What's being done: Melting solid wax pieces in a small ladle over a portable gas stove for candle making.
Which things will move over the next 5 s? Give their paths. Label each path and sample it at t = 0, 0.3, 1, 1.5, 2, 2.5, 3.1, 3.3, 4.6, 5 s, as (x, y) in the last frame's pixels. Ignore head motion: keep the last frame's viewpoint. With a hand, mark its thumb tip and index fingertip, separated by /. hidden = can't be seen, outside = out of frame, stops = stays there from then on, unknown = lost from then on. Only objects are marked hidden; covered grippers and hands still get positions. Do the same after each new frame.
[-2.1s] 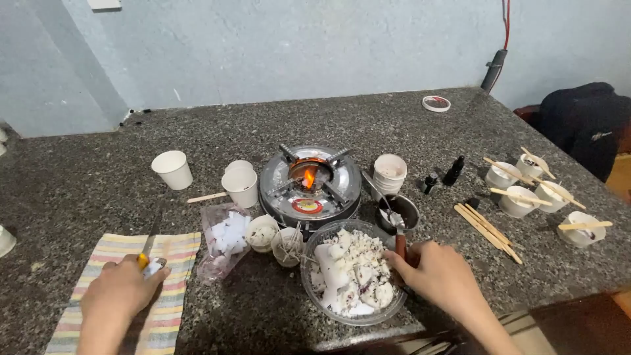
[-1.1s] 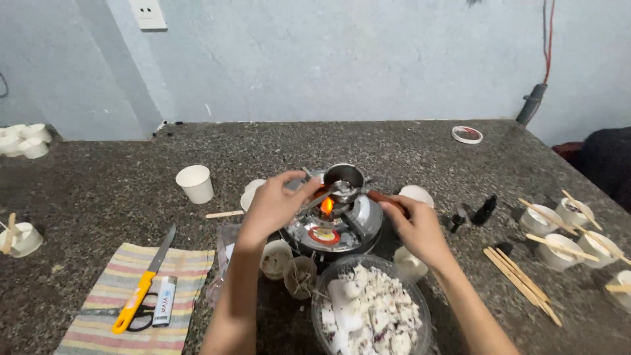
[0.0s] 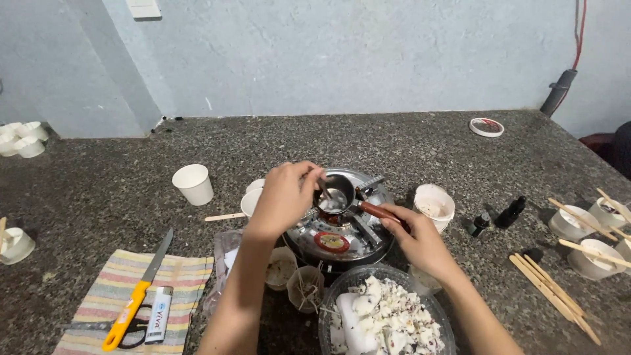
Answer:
small metal spoon: (323, 189) (326, 190) (322, 183) (325, 187) (326, 187) (317, 187) (320, 181) (323, 186) (315, 178) (326, 180)
left hand: (320, 175)/(325, 183) (323, 172)/(328, 184) (314, 166)/(320, 174) (316, 164)/(326, 179) (319, 166)/(327, 180) (304, 165)/(313, 179) (303, 157)/(311, 170) (308, 162)/(318, 177) (297, 156)/(307, 172) (308, 158)/(321, 174)

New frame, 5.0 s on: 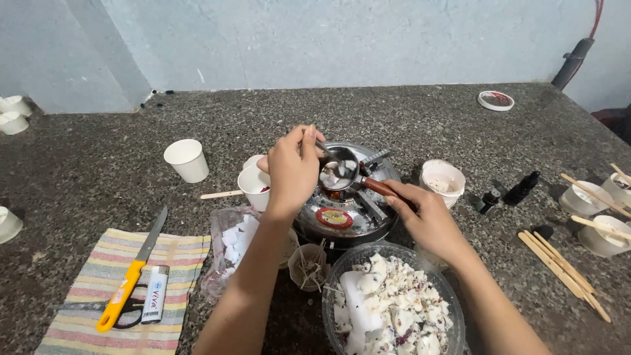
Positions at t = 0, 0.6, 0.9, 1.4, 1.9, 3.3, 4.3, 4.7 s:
small metal spoon: (328, 154) (315, 153) (332, 161) (325, 161) (329, 160) (314, 156) (318, 162) (318, 166)
left hand: (309, 130)/(323, 147) (297, 127)/(307, 144) (334, 139)/(335, 149) (320, 140)/(327, 154) (317, 144)/(333, 152) (310, 140)/(317, 150) (312, 146)/(316, 156) (315, 151)/(315, 165)

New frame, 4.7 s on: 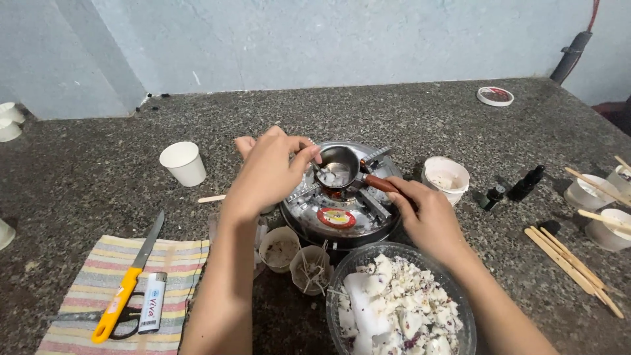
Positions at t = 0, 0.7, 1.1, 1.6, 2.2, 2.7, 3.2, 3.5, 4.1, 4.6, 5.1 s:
small metal spoon: (317, 166) (312, 156) (319, 149) (324, 159) (329, 167) (330, 164) (334, 167) (331, 164) (328, 154) (330, 158) (331, 165)
left hand: (313, 150)/(314, 164) (293, 136)/(308, 149) (308, 131)/(322, 142) (319, 142)/(326, 153) (327, 152)/(329, 165) (328, 147)/(330, 159) (336, 154)/(339, 164) (333, 143)/(336, 159) (327, 134)/(332, 147) (329, 141)/(331, 147) (332, 147)/(335, 161)

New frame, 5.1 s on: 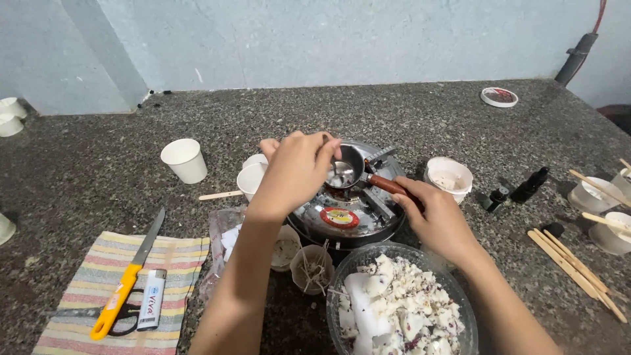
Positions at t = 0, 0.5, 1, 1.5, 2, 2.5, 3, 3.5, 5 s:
small metal ladle with wooden handle: (345, 168) (345, 168) (343, 167) (343, 167) (343, 167) (342, 166) (343, 167) (343, 166) (355, 151)
small metal spoon: (333, 164) (334, 164) (327, 162) (314, 154) (324, 162) (312, 150) (311, 162) (315, 166) (318, 148)
left hand: (334, 145)/(337, 160) (334, 149)/(339, 162) (324, 142)/(329, 154) (312, 139)/(318, 153) (321, 142)/(328, 159) (302, 138)/(305, 145) (294, 150)/(288, 168) (293, 156)/(285, 178) (291, 133)/(296, 154)
right hand: (398, 198)/(395, 182) (396, 197)/(396, 181) (397, 197)/(396, 181) (397, 198)/(394, 181) (397, 200)/(394, 182) (396, 200)/(395, 183) (395, 197)/(395, 181) (398, 193)/(395, 179) (407, 183)/(406, 169)

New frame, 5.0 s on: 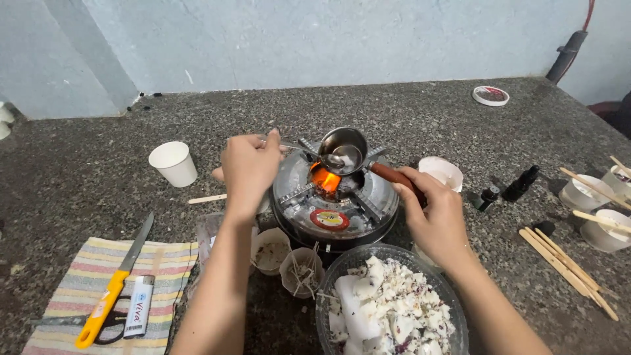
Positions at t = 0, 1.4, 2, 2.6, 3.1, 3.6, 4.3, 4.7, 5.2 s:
small metal ladle with wooden handle: (345, 152) (336, 167) (331, 169) stops
small metal spoon: (308, 150) (323, 162) (312, 157) (311, 158) (321, 165) (317, 155) (321, 158) stops
left hand: (280, 134)/(285, 155) (318, 147)/(314, 163) (305, 141)/(300, 153) (304, 144)/(299, 151) (319, 154)/(315, 165) (311, 138)/(313, 150) (316, 141)/(323, 152) stops
right hand: (397, 184)/(396, 170) (386, 192)/(385, 178) (379, 196)/(381, 178) (384, 191)/(387, 176) (403, 181)/(390, 175) (398, 182)/(394, 177) (396, 197)/(387, 186) (395, 192)/(387, 177) (398, 189)/(389, 174)

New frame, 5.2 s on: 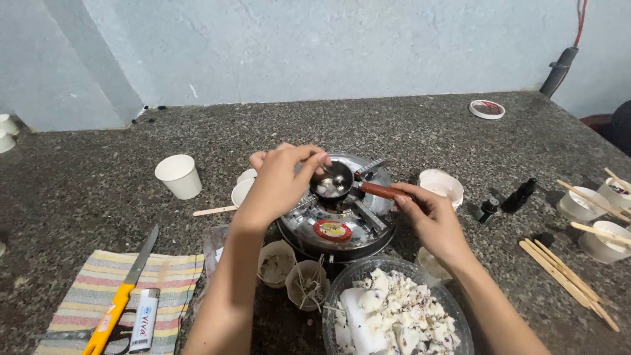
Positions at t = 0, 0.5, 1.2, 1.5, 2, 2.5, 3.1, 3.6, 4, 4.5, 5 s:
left hand: (322, 155)/(328, 165) (322, 159)/(327, 172) (319, 162)/(324, 172) (313, 159)/(317, 171) (321, 162)/(325, 172) (325, 160)/(328, 180) (317, 155)/(318, 171) (320, 154)/(322, 164) (319, 155)/(323, 167) stops

